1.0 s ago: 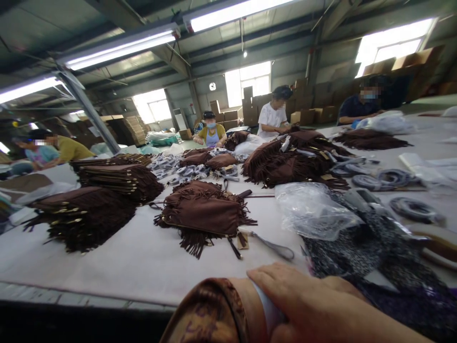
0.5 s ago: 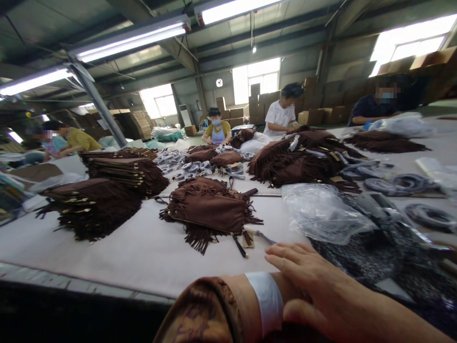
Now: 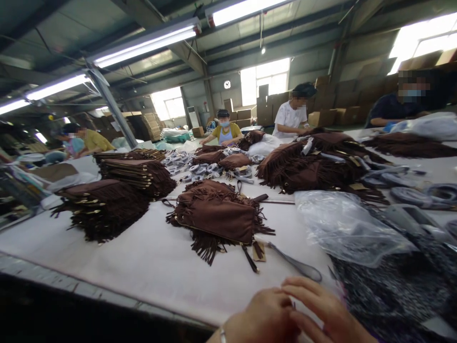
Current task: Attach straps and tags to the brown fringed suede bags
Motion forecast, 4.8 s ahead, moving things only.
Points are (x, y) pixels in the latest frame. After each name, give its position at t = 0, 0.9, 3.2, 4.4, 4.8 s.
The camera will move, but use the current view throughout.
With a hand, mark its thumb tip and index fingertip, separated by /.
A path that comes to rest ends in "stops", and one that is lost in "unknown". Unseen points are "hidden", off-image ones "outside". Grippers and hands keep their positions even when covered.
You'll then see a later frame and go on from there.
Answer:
small clear plastic wrap: hidden hidden hidden (269, 247) (267, 261)
left hand: (302, 316)/(297, 309) (257, 241)/(257, 246) (261, 250)/(258, 252) (255, 254)/(259, 260) (261, 248)/(257, 256)
right hand: (293, 313)/(280, 293) (262, 267)/(266, 270) (341, 237)/(345, 246) (269, 255)/(279, 267) (268, 270)/(278, 280)

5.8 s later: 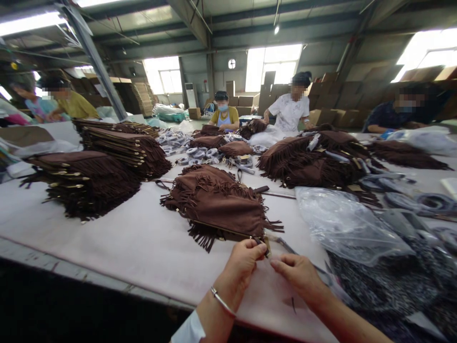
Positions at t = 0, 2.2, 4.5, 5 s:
small clear plastic wrap: (271, 252) (250, 247) hidden hidden
right hand: (271, 261)/(274, 272) (261, 249)/(253, 248) unknown

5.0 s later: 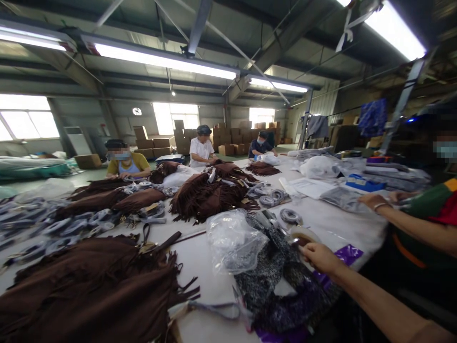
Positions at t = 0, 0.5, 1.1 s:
right hand: (299, 245)/(303, 256) (239, 297)/(244, 301) outside

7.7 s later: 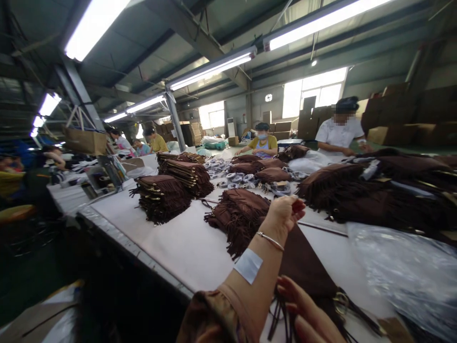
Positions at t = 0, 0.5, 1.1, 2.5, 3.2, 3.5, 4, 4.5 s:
brown fringed suede bag: (303, 265) (303, 265) (303, 265) (303, 265) (304, 253) (297, 234) (295, 219) (285, 230)
left hand: (299, 198)/(304, 205) (339, 220)/(332, 223) (316, 221)/(314, 222) (313, 260)/(313, 271) (294, 240)/(291, 234) (291, 220)/(286, 212) (282, 204)/(277, 196) (270, 231)/(271, 226)

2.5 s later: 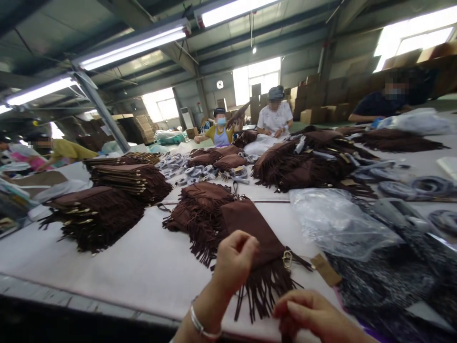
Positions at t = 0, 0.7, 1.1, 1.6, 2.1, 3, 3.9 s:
brown fringed suede bag: (256, 238) (255, 232) (246, 218) (237, 207) (237, 216) (242, 215) (245, 211)
left hand: (257, 241)/(259, 251) (246, 224)/(244, 218) (238, 207)/(234, 200) (222, 195)/(219, 188) (226, 221)/(227, 216) unknown
right hand: (291, 300)/(281, 307) (289, 244)/(291, 250) (287, 237)/(288, 241) (293, 278)/(275, 268) (297, 264)/(301, 271) (290, 279)/(291, 298) (411, 295)/(423, 313)

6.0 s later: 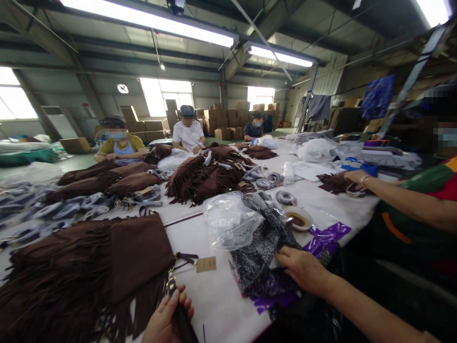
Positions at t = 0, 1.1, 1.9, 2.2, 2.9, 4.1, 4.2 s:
brown fringed suede bag: (141, 250) (126, 268) (120, 272) (111, 277) (121, 271) stops
clear plastic strap wrap: hidden (204, 319) (194, 316) (193, 297) (187, 300) (195, 318) (197, 316)
left hand: (181, 294)/(182, 287) (172, 301)/(181, 299) (174, 318)/(181, 315) (157, 310)/(163, 301) (180, 311)/(184, 302) (169, 283)/(173, 282) (170, 284)/(174, 283)
right hand: (289, 268)/(278, 265) (189, 297)/(199, 299) (190, 288)/(203, 295) (199, 318)/(214, 321) (197, 315)/(207, 323) (180, 294)/(188, 307) (178, 288)/(184, 299)

